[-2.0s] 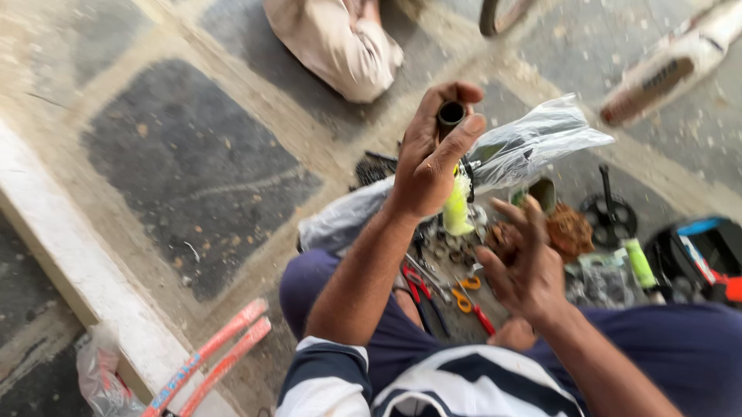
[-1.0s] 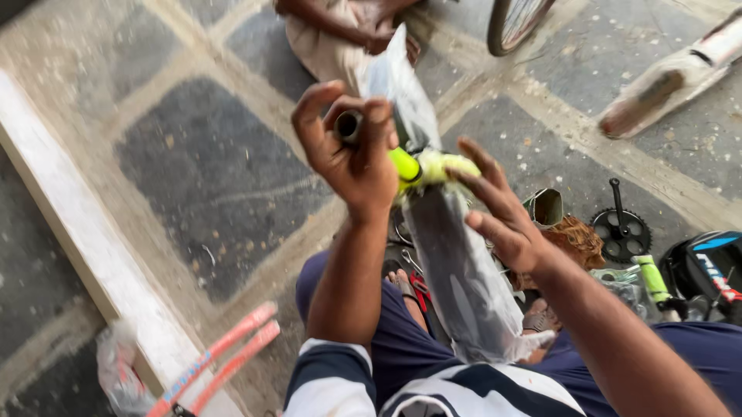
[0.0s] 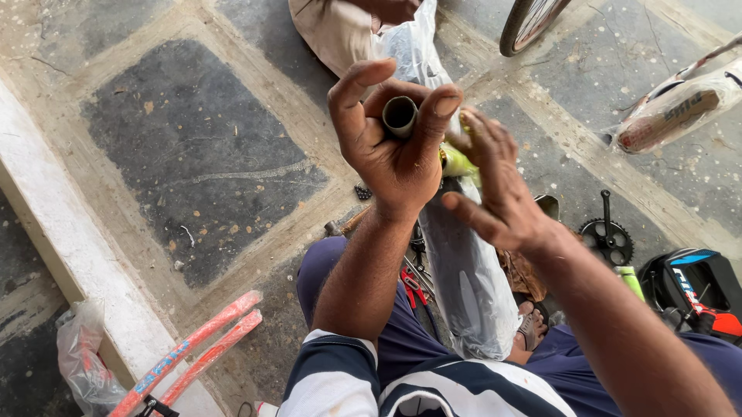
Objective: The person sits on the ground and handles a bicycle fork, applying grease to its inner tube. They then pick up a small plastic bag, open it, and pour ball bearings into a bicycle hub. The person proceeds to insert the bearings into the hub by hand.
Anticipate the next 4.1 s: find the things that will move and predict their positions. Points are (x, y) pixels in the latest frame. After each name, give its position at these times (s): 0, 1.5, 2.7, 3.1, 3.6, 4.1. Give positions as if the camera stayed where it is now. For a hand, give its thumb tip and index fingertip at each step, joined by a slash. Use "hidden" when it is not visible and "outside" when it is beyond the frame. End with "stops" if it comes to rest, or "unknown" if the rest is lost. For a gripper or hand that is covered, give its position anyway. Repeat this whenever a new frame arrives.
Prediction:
neon green bicycle fork with plastic-wrapped mudguard: (450, 160) (430, 181) (436, 181) stops
left hand: (445, 99)/(390, 74) (426, 77)/(396, 64) (437, 84)/(407, 71) (445, 89)/(413, 67) (444, 89)/(413, 75) (441, 90)/(411, 77)
right hand: (456, 194)/(462, 117) (448, 223)/(457, 160) (439, 237)/(460, 166) (474, 207)/(457, 159) (458, 212)/(451, 161) (451, 206)/(446, 171)

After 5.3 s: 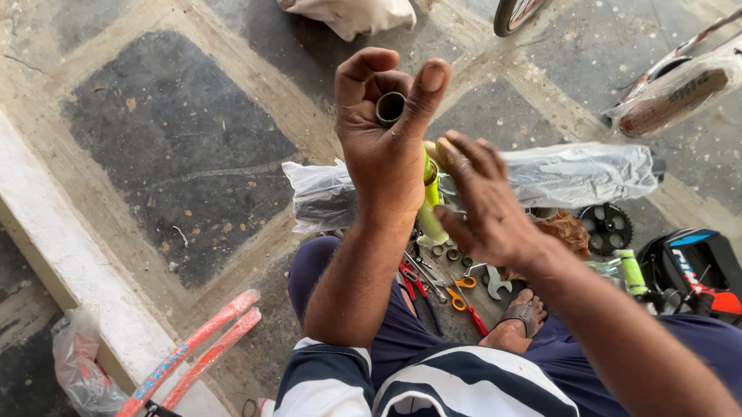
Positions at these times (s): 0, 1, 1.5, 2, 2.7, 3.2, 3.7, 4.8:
neon green bicycle fork with plastic-wrapped mudguard: (430, 180) (388, 139) (442, 145) (458, 132) (457, 123) (458, 125) (451, 122) (452, 121)
left hand: (429, 80)/(397, 67) (354, 51)/(331, 79) (435, 80)/(409, 93) (474, 141)/(470, 123) (486, 142)/(479, 124) (479, 143)/(474, 122) (477, 138)/(467, 124) (485, 144)/(478, 122)
right hand: (438, 210)/(443, 147) (542, 272)/(561, 235) (523, 277)/(533, 239) (497, 191)/(505, 130) (486, 191)/(506, 126) (475, 212)/(489, 155) (473, 218)/(493, 162) (655, 174)/(559, 144)

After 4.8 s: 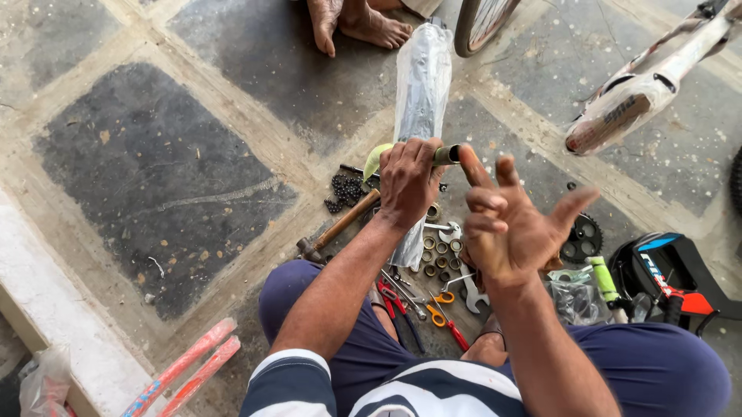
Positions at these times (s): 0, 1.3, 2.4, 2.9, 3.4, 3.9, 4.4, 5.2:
neon green bicycle fork with plastic-wrapped mudguard: (415, 144) (411, 142) (408, 158) (413, 159) (408, 159) (405, 160) (397, 173) (391, 217)
left hand: (448, 165)/(439, 145) (441, 158)/(429, 140) (417, 168)/(402, 155) (428, 181)/(416, 163) (426, 180)/(417, 162) (421, 178)/(409, 164) (412, 194)/(404, 177) (405, 250)/(404, 235)
right hand: (601, 191)/(507, 167) (419, 220)/(452, 151) (517, 239)/(505, 210) (511, 247)/(502, 228) (502, 241)/(506, 233) (508, 236)/(506, 225) (501, 255)/(492, 225) (442, 299)/(430, 240)

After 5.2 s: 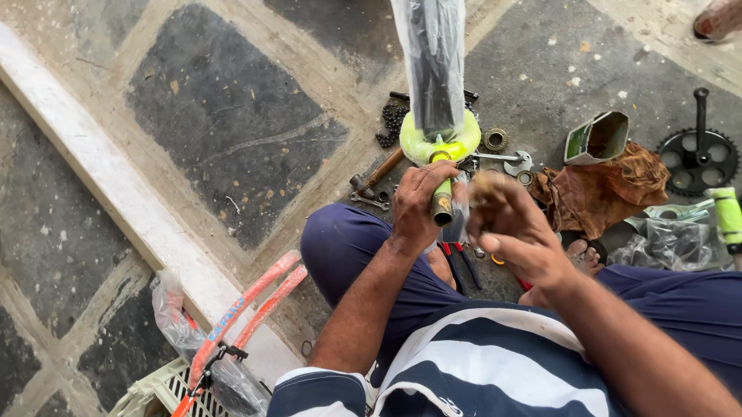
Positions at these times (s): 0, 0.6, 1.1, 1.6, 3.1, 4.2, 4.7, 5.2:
neon green bicycle fork with plastic-wrapped mudguard: (439, 151) (439, 151) (431, 149) (425, 144) (403, 136) (398, 141) (400, 142) (411, 130)
left hand: (456, 186)/(453, 170) (458, 191)/(448, 173) (458, 202)/(436, 171) (434, 178)/(426, 159) (426, 174)/(404, 164) (427, 173)/(400, 167) (434, 169)/(412, 159) (458, 159)/(438, 144)
right hand: (489, 241)/(480, 175) (485, 257)/(484, 179) (466, 254)/(455, 179) (447, 259)/(451, 181) (444, 244)/(451, 174) (456, 230)/(457, 158) (452, 225)/(443, 157) (498, 203)/(489, 163)

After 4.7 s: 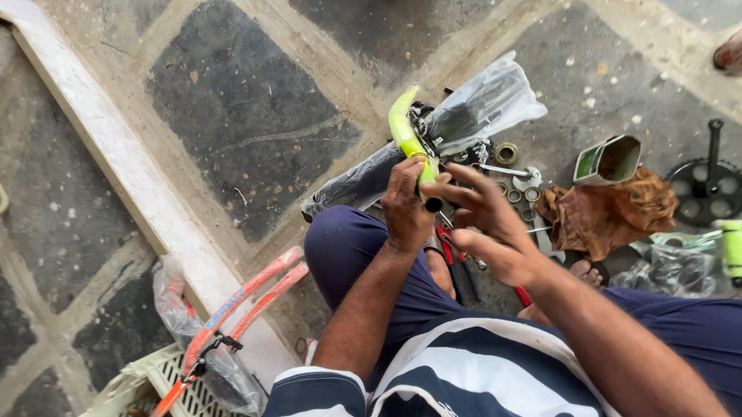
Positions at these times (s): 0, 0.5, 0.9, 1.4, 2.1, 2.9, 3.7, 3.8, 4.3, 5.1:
neon green bicycle fork with plastic-wrapped mudguard: (413, 147) (424, 136) (423, 139) (421, 118) (458, 105) (464, 103) (467, 109) (467, 113) (458, 123) (461, 112)
left hand: (444, 177)/(423, 165) (468, 169)/(450, 152) (458, 174)/(450, 152) (435, 124)/(431, 110) (456, 107)/(449, 95) (469, 114)/(459, 99) (470, 126)/(469, 101) (470, 130)/(466, 106) (446, 133)/(447, 116) (454, 128)/(448, 114)
right hand: (458, 233)/(454, 166) (506, 215)/(501, 175) (475, 236)/(496, 164) (509, 221)/(530, 164) (615, 183)/(601, 162) (603, 192)/(605, 183) (548, 216)/(539, 173) (532, 217)/(518, 151) (443, 189)/(453, 126) (452, 175)/(489, 102)

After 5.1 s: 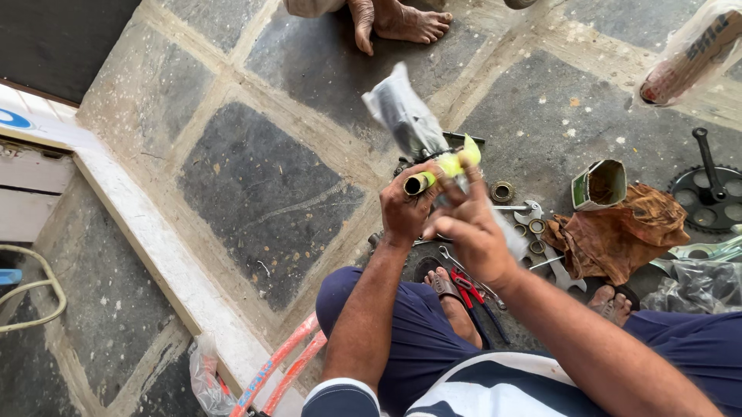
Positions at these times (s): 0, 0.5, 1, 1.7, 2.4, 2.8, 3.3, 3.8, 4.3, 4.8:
neon green bicycle fork with plastic-wrapped mudguard: (445, 166) (448, 156) (465, 170) (502, 203) (510, 218) stops
left hand: (442, 181)/(433, 170) (442, 181)/(430, 165) (473, 187)/(464, 171) (544, 222)/(550, 211) (548, 244)/(557, 233) (548, 241)/(555, 231) (542, 244)/(547, 236) stops
right hand: (442, 225)/(465, 155) (438, 249)/(469, 171) (484, 225)/(516, 144) (615, 274)/(645, 196) (626, 276)/(616, 243) (608, 263)/(607, 238) (583, 330)/(615, 268) (581, 321)/(569, 289) (599, 298)/(609, 272) (574, 293)/(548, 281)

